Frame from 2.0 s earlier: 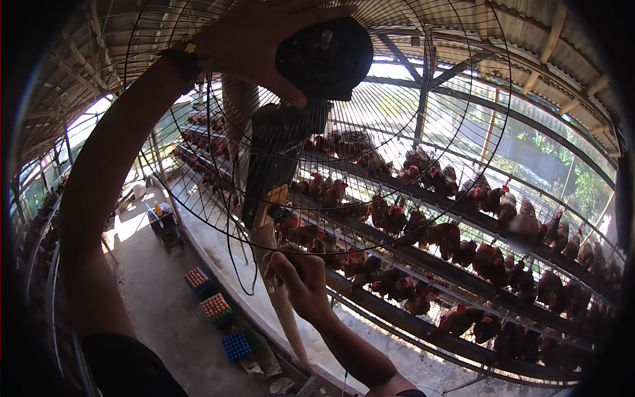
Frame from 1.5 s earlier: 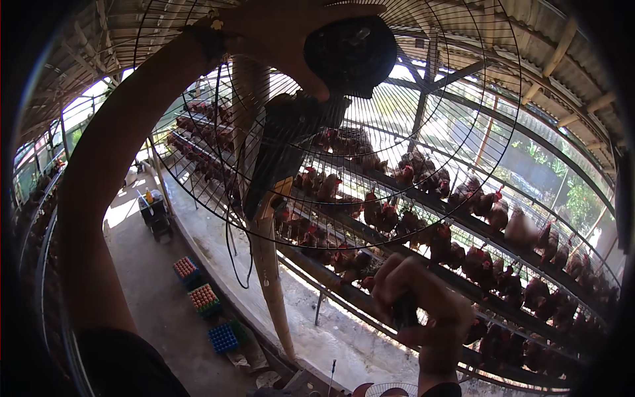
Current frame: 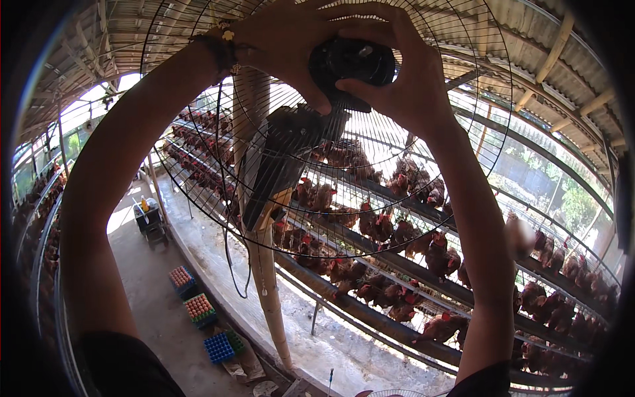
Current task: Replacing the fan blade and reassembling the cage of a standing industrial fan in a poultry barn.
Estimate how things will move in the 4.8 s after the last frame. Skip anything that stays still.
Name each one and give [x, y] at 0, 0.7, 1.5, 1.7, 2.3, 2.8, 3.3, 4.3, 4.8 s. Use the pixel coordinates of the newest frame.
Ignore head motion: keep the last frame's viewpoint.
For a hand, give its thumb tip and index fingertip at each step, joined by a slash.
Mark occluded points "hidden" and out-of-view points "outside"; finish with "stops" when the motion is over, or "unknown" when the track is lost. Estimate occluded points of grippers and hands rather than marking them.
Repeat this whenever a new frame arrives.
right hand: [342, 82]/[366, 4] [338, 82]/[376, 17] [327, 83]/[345, 27] [348, 79]/[375, 34] [341, 83]/[386, 36] [344, 89]/[378, 50] [361, 83]/[362, 37] [367, 85]/[367, 39] [343, 87]/[379, 55]

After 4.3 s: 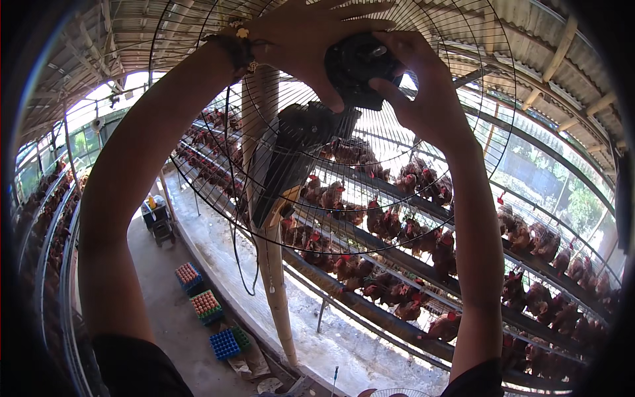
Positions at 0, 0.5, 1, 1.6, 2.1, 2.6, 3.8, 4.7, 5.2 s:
black plastic locking ring: [371, 63] [365, 60] [365, 60] [369, 61] [370, 61] [367, 58] [377, 57] [384, 65] [378, 61]
right hand: [374, 82]/[373, 36] [350, 84]/[386, 52] [338, 78]/[376, 38] [340, 80]/[382, 42] [347, 82]/[371, 37] [371, 84]/[350, 27] [367, 81]/[368, 34] [387, 75]/[359, 40] [383, 74]/[358, 34]

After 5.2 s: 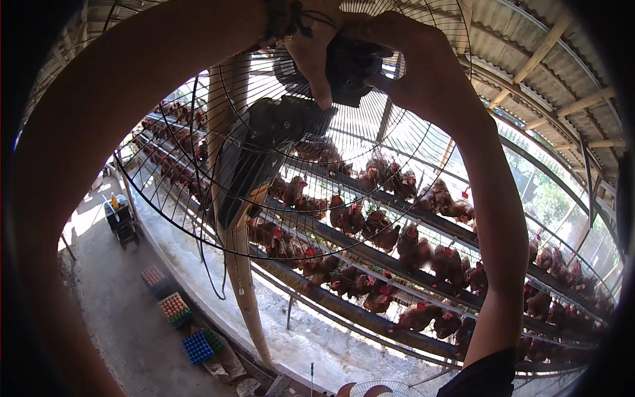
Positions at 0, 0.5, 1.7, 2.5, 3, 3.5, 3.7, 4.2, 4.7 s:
black plastic locking ring: [361, 57] [356, 52] [359, 59] [359, 56] [359, 52] [359, 50] [357, 49] [363, 50] [473, 157]
black wire rear fan guard: [306, 85] hidden hidden hidden hidden hidden hidden [302, 84] [318, 98]
right hand: [364, 71]/[344, 28] [343, 76]/[362, 40] [361, 76]/[344, 30] [358, 79]/[351, 29] [349, 76]/[365, 36] [332, 61]/[375, 60] [329, 63]/[371, 58] [372, 75]/[367, 20] [458, 189]/[477, 116]

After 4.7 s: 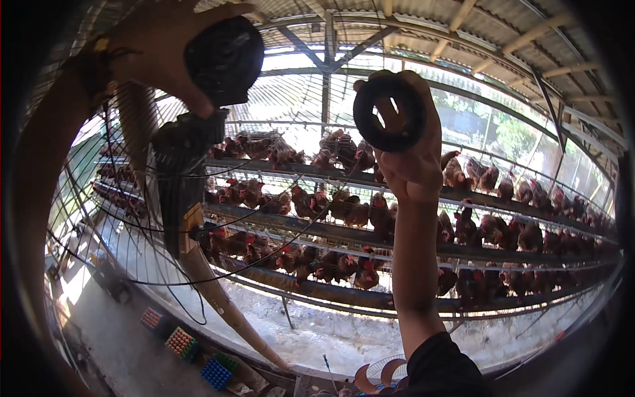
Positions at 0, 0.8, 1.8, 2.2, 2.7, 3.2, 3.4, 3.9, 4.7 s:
black plastic locking ring: [389, 113] [414, 114] [235, 49] [229, 51] [235, 50] [231, 40] [234, 40] [236, 46] [236, 47]
right hand: [377, 156]/[385, 66] [388, 148]/[432, 85] [249, 69]/[225, 27] [239, 69]/[206, 29] [240, 68]/[215, 28] [206, 60]/[257, 42] [203, 53]/[259, 40] [221, 80]/[251, 25] [220, 78]/[250, 16]

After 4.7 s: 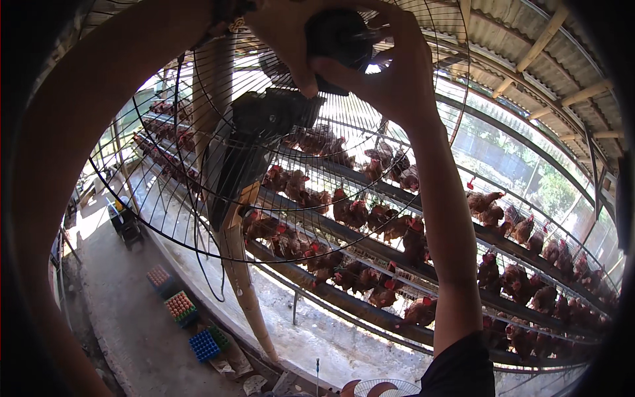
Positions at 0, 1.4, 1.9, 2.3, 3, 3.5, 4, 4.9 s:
right hand: [321, 63]/[362, 12] [326, 60]/[363, 13] [305, 63]/[351, 27] [311, 58]/[359, 25] [331, 56]/[327, 10] [335, 60]/[326, 15] [335, 65]/[337, 32] [342, 65]/[332, 3]

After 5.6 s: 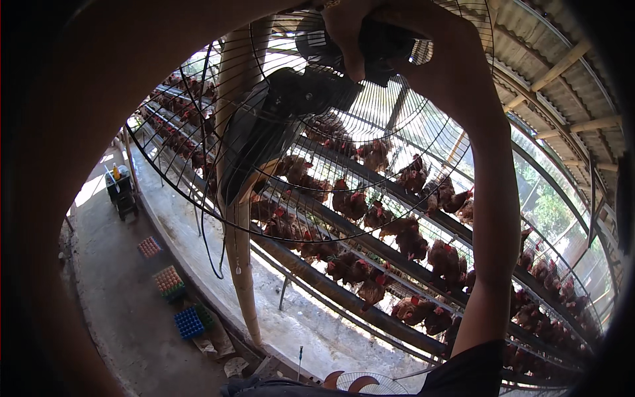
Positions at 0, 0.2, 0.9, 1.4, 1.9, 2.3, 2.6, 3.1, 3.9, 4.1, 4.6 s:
black wire rear fan guard: [327, 65] [327, 66] [327, 64] [327, 63] [327, 64] [326, 64] [326, 64] [331, 64] [332, 64] [329, 62] [343, 62]
right hand: [395, 50]/[377, 15] [396, 54]/[383, 15] [395, 49]/[393, 24] [378, 59]/[392, 36] [367, 44]/[380, 1] [382, 36]/[407, 18] [385, 53]/[397, 14] [407, 84]/[405, 39] [382, 56]/[404, 14] [383, 54]/[408, 13] [365, 60]/[388, 7]

